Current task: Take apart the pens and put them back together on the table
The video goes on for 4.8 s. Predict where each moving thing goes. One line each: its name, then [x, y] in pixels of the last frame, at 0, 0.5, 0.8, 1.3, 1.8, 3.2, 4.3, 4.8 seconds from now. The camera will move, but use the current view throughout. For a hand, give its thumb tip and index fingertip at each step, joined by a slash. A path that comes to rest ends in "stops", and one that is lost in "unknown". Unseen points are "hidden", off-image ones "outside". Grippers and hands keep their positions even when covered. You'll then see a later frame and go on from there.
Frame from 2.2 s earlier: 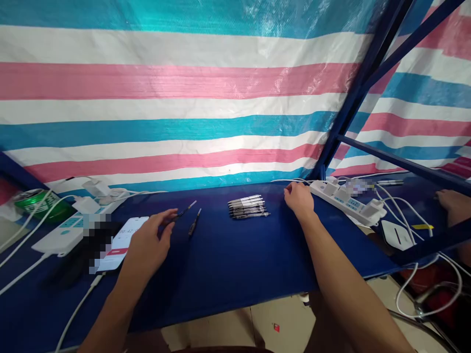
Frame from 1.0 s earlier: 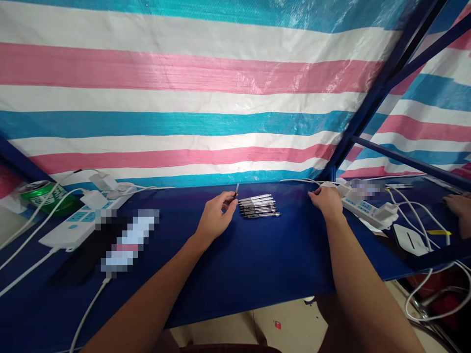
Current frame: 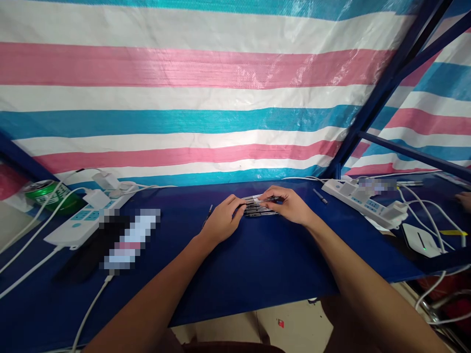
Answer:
clear pen with black grip: [244, 204] [246, 207] [246, 208] [245, 208] [249, 209] [260, 218] stops
clear pen with black grip: [209, 213] [209, 213] [209, 213] [209, 213] [209, 213] [216, 207] [242, 206] [247, 202]
clear pen barrel: [321, 196] [321, 196] [321, 196] [321, 196] [321, 196] [312, 193] [262, 203] [264, 199]
left hand: [244, 207]/[249, 207] [250, 211]/[255, 206] [247, 211]/[251, 207] [247, 210]/[249, 206] [249, 212]/[252, 208] [217, 215]/[214, 216] [247, 205]/[246, 205] [240, 197]/[242, 202]
right hand: [264, 205]/[260, 201] [258, 211]/[254, 206] [256, 211]/[255, 208] [260, 209]/[260, 207] [262, 209]/[262, 216] [314, 196]/[313, 193] [258, 209]/[258, 204] [261, 199]/[263, 199]

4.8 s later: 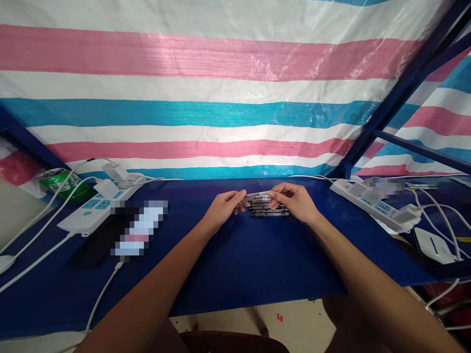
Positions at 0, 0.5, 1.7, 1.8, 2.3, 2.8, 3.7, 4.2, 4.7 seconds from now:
clear pen with black grip: [256, 197] [260, 197] [269, 214] [272, 219] stops
clear pen barrel: [276, 195] [278, 194] [285, 208] hidden hidden hidden hidden hidden hidden
left hand: [248, 192]/[249, 198] [251, 198]/[242, 181] [261, 223]/[266, 206] [261, 223]/[264, 200] [268, 226]/[271, 208] [267, 222]/[268, 203] [250, 195]/[252, 193] stops
right hand: [270, 195]/[271, 196] [273, 193]/[273, 192] [277, 218]/[276, 212] [278, 208]/[276, 203] [282, 190]/[275, 189] [278, 193]/[276, 193] [278, 187]/[275, 188] [278, 188]/[275, 190] [276, 194]/[274, 193]

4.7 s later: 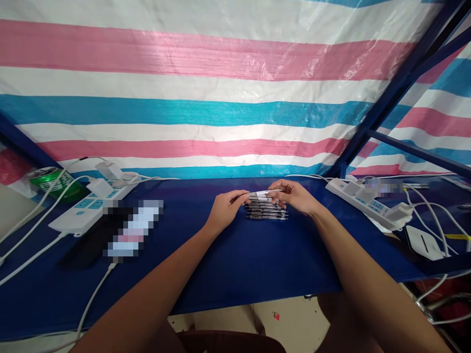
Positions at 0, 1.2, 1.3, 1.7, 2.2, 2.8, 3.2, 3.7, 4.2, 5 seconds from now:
white pen with gray grip: [255, 194] [254, 195] [253, 196] [247, 199] [242, 192] [203, 192] [198, 197] [190, 205] stops
white pen barrel: [269, 193] [269, 194] [270, 193] [272, 194] [282, 182] [298, 190] hidden hidden hidden hidden
left hand: [247, 195]/[251, 194] [248, 196]/[251, 195] [249, 197]/[251, 197] [253, 200]/[256, 199] [242, 197]/[242, 194] [206, 199]/[204, 193] [229, 197]/[231, 189] [244, 205]/[247, 196] [246, 200]/[250, 196] [249, 203]/[253, 200]
right hand: [271, 194]/[270, 192] [273, 197]/[273, 196] [273, 197]/[274, 196] [272, 199]/[272, 196] [282, 187]/[281, 180] [296, 195]/[297, 188] [284, 192]/[280, 190] [278, 196]/[275, 196] [274, 190]/[271, 190] [270, 197]/[268, 199]

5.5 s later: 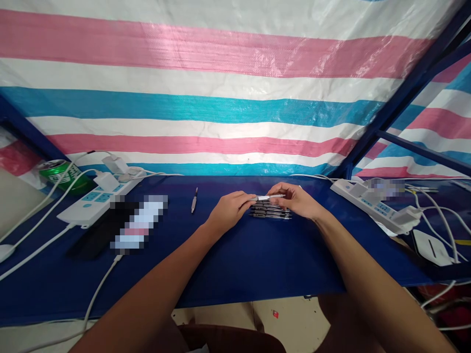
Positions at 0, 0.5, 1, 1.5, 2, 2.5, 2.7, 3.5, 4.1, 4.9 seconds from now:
white pen with gray grip: [257, 198] [257, 199] [251, 199] [243, 194] [207, 189] [197, 199] stops
white pen barrel: [271, 197] [272, 196] [272, 196] [281, 186] [285, 184] [311, 179] [309, 187] [307, 193] hidden hidden
left hand: [253, 202]/[258, 200] [255, 203]/[259, 199] [252, 197]/[252, 213] [245, 198]/[244, 191] [208, 196]/[205, 191] [238, 196]/[236, 193] [250, 207]/[251, 200] [252, 209]/[254, 201] stops
right hand: [272, 199]/[270, 196] [272, 201]/[270, 197] [275, 201]/[273, 202] [281, 190]/[287, 189] [283, 187]/[289, 189] [308, 182]/[311, 184] [307, 187]/[310, 191] [308, 189]/[310, 193] [291, 191]/[288, 191] [284, 200]/[277, 199]

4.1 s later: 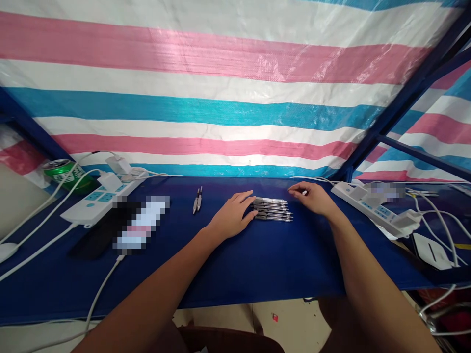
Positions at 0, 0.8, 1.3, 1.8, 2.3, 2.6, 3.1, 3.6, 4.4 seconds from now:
white pen with gray grip: [267, 199] [263, 198] [258, 196] [256, 200] [257, 200] [256, 201] [256, 199] [254, 200] [216, 193]
white pen barrel: hidden [277, 199] [273, 194] [272, 196] [272, 199] [271, 199] [271, 198] [272, 195] [280, 187]
left hand: [256, 213]/[258, 200] [258, 211]/[257, 202] [255, 204]/[259, 195] [256, 202]/[259, 201] [255, 202]/[259, 201] [256, 202]/[259, 201] [255, 202]/[258, 201] [254, 200]/[258, 201] [217, 196]/[211, 178]
right hand: [292, 193]/[289, 193] [285, 202]/[278, 200] [278, 196]/[274, 194] [274, 199]/[270, 196] [273, 199]/[271, 198] [273, 199]/[270, 198] [273, 198]/[270, 197] [277, 200]/[275, 200] [282, 191]/[286, 191]

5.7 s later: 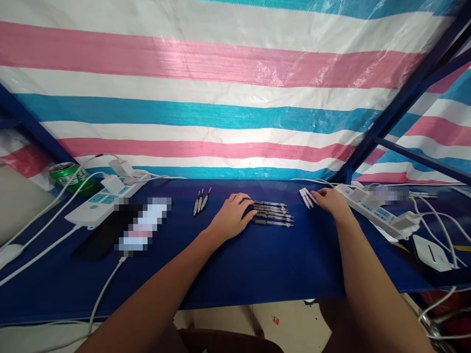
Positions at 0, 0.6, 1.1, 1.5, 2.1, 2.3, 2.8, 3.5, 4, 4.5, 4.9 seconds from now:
clear pen with black grip: [268, 203] [268, 203] [268, 203] [268, 203] [266, 202] [262, 198] [261, 200] [261, 201] [256, 202] [237, 189] [218, 190]
clear pen barrel: hidden hidden hidden hidden [279, 204] [278, 199] [275, 201] [274, 202] [272, 199] [288, 187] [298, 192]
left hand: [255, 211]/[256, 206] [243, 202]/[242, 195] [206, 198]/[200, 182] [222, 192]/[217, 180] [255, 209]/[259, 206] [255, 208]/[258, 197] [256, 205]/[260, 200] [256, 205]/[259, 203] [255, 205]/[257, 204] [238, 195]/[238, 191] [219, 197]/[220, 192]
right hand: [312, 192]/[315, 198] [311, 194]/[313, 197] [308, 189]/[310, 192] [292, 192]/[291, 192] [283, 204]/[279, 203] [280, 200]/[279, 200] [273, 196]/[270, 199] [271, 202]/[268, 201] [270, 204]/[271, 202] [287, 190]/[289, 188] [294, 192]/[297, 191]

